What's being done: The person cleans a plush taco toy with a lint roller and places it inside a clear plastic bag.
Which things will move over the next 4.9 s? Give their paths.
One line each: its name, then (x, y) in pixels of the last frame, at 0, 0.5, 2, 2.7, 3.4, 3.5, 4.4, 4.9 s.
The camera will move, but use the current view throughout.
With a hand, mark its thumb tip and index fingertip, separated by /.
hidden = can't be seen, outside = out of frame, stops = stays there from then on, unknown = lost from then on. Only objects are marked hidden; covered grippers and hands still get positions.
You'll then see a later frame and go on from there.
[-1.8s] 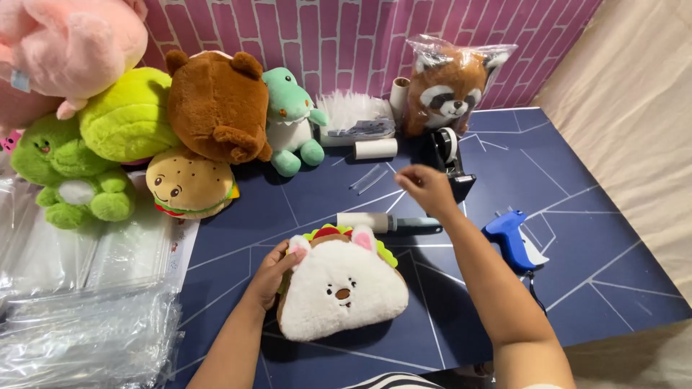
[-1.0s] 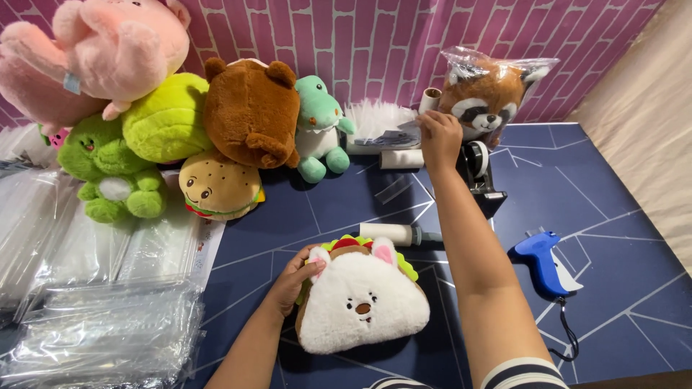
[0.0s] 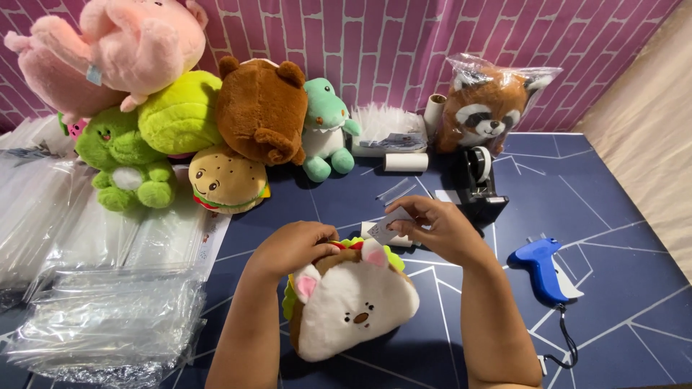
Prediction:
white bear-faced taco plush: (353, 300) (340, 278) (340, 280) (340, 280) (340, 286) stops
small printed paper tag: (390, 226) (386, 230) (379, 248) (367, 245) (367, 263) (367, 263) (368, 276) (368, 269)
left hand: (338, 249)/(332, 253) (331, 238)/(330, 232) (358, 237)/(349, 240) (358, 237)/(356, 238) (361, 258)/(357, 248) (359, 258)/(354, 252) (360, 271)/(354, 262) (360, 267)/(359, 253)
right hand: (396, 227)/(390, 210) (380, 238)/(373, 229) (375, 250)/(378, 235) (365, 258)/(368, 236) (362, 251)/(357, 254) (366, 246)/(363, 247) (371, 259)/(369, 263) (416, 215)/(414, 210)

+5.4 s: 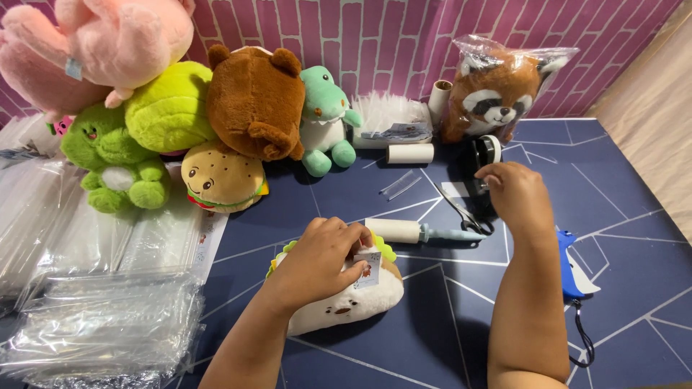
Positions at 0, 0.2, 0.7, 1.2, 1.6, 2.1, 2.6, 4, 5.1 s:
small printed paper tag: (367, 270) (366, 269) (368, 274) (369, 275) (367, 276) (372, 271) (370, 268) (367, 287) (363, 287)
blue tagging gun: (571, 266) (571, 266) (571, 266) (571, 266) (566, 268) (421, 328) (394, 320) (398, 333) (383, 316)
left hand: (362, 269)/(366, 248) (365, 266)/(367, 253) (364, 269)/(370, 260) (366, 270)/(371, 258) (366, 272)/(371, 258) (372, 264)/(366, 253) (371, 261)/(365, 251) (370, 263)/(372, 255) (371, 265)/(381, 260)
right hand: (490, 178)/(481, 175) (528, 176)/(525, 174) (566, 164)/(562, 160) (565, 275)/(591, 261) (545, 275)/(573, 260) (429, 327)/(412, 279) (400, 324)/(394, 282) (394, 332)/(396, 287) (383, 304)/(390, 274)

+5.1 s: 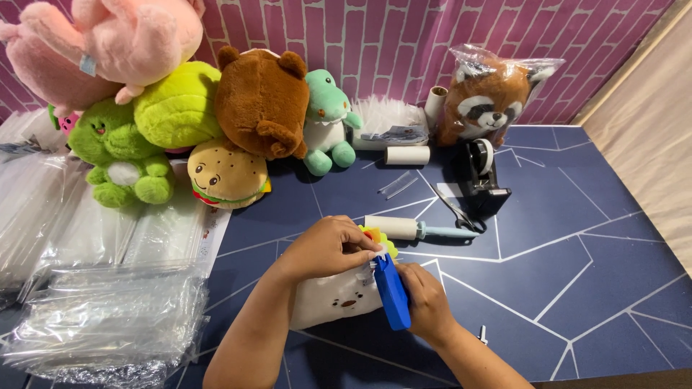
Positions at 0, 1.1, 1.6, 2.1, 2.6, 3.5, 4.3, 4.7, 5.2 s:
small printed paper tag: (367, 276) (365, 277) (367, 275) (363, 264) (362, 267) (368, 279) (398, 217) stops
blue tagging gun: (391, 292) (392, 298) (393, 300) (454, 298) (520, 254) (529, 271) stops
left hand: (374, 254)/(383, 250) (369, 244)/(373, 248) (369, 257)/(372, 249) (357, 247)/(365, 240) (358, 245)/(362, 244) (366, 265)/(366, 251) (304, 283)/(271, 251) (248, 302)/(218, 274) (169, 318)/(164, 309)
right hand: (384, 293)/(391, 265) (388, 292)/(390, 273) (387, 297)/(391, 272) (442, 278)/(454, 267) (514, 266)/(535, 260) (358, 300)/(364, 231) (368, 271)/(372, 228) (364, 283)/(372, 232) (366, 279)/(371, 233)

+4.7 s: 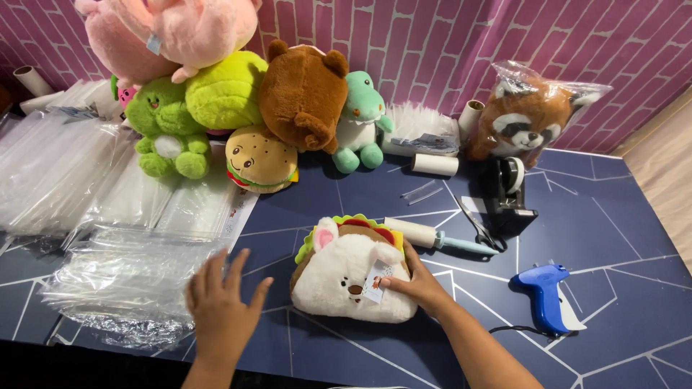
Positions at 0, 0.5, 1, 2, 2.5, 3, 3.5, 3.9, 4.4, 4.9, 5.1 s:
white bear-faced taco plush: (353, 273) (353, 274) (362, 268) (400, 229) stops
clear plastic bag: hidden hidden (154, 237) (325, 294) (326, 306) (331, 278) (336, 281) (322, 274) (300, 271) (308, 296) (311, 292)
left hand: (269, 282)/(245, 251) (195, 285)/(191, 276) (106, 296)/(97, 306) (269, 287)/(298, 264) (314, 307)/(306, 262) (321, 296)/(313, 304) (291, 287)/(286, 288) (252, 279)/(248, 263) (203, 273)/(201, 249) (357, 281)/(346, 270) (355, 281)/(336, 261)
right hand: (380, 281)/(394, 235) (383, 278)/(392, 235) (391, 270)/(404, 231) (357, 313)/(365, 287) (362, 315)/(362, 287) (375, 287)/(374, 277) (376, 297)/(387, 278) (392, 273)/(399, 265) (389, 273)/(389, 270) (367, 291)/(368, 275) (416, 255)/(423, 253)

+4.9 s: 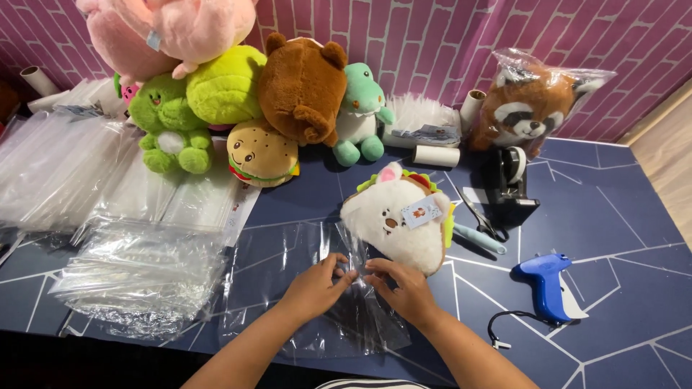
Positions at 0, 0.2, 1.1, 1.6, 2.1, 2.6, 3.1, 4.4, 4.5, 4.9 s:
white bear-faced taco plush: (398, 220) (398, 220) (463, 193) (461, 224) (454, 226) (418, 235) (418, 273) (406, 285) (407, 281) (407, 294)
clear plastic bag: (308, 286) (311, 283) (312, 264) (304, 257) (300, 256) (297, 253) (301, 252) (313, 234) (314, 232) (323, 229)
left hand: (356, 272)/(346, 261) (354, 271)/(336, 252) (372, 269)/(372, 223) (364, 227)/(365, 223) (378, 248)/(380, 251) (362, 261)/(361, 220) (354, 267)/(373, 223) (367, 249)/(392, 216) (371, 254)/(396, 219) (384, 259)/(413, 240)
right hand: (366, 281)/(367, 266) (414, 245)/(421, 242) (471, 221)/(513, 201) (495, 244)/(504, 212) (496, 242)/(509, 214) (442, 265)/(466, 212) (425, 267)/(443, 223) (404, 272)/(411, 229) (409, 266)/(419, 223) (406, 274)/(407, 231)

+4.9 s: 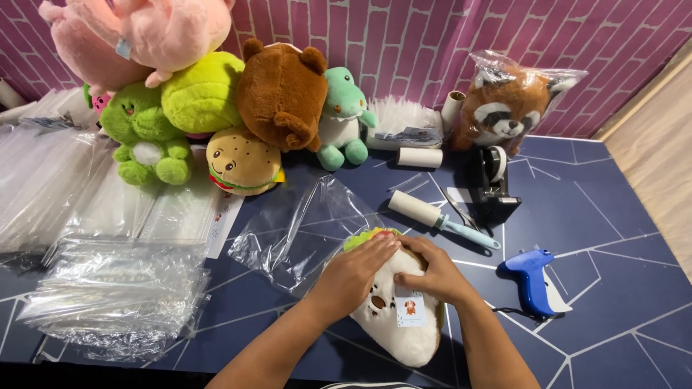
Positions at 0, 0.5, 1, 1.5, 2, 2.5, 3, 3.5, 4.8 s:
white bear-faced taco plush: (396, 299) (393, 257) (409, 232) (405, 226) (382, 228) (371, 230) (375, 233) (374, 232) (394, 221)
clear plastic bag: (308, 238) (341, 204) (359, 219) (358, 211) (336, 221) (323, 222) (325, 224) (325, 226) (355, 184)
left hand: (371, 265)/(400, 245) (337, 267)/(348, 253) (374, 297)/(387, 283) (417, 314)/(418, 302) (384, 267)/(384, 235) (357, 247)/(369, 228) (372, 257)/(379, 234) (392, 274)/(383, 234) (378, 262)/(325, 220)
right hand: (394, 279)/(394, 235) (419, 248)/(427, 212) (439, 232)/(465, 216) (437, 239)/(447, 234) (409, 237)/(412, 230) (375, 271)/(402, 224) (366, 265)/(426, 224) (370, 257)/(428, 229) (400, 258)/(449, 241)

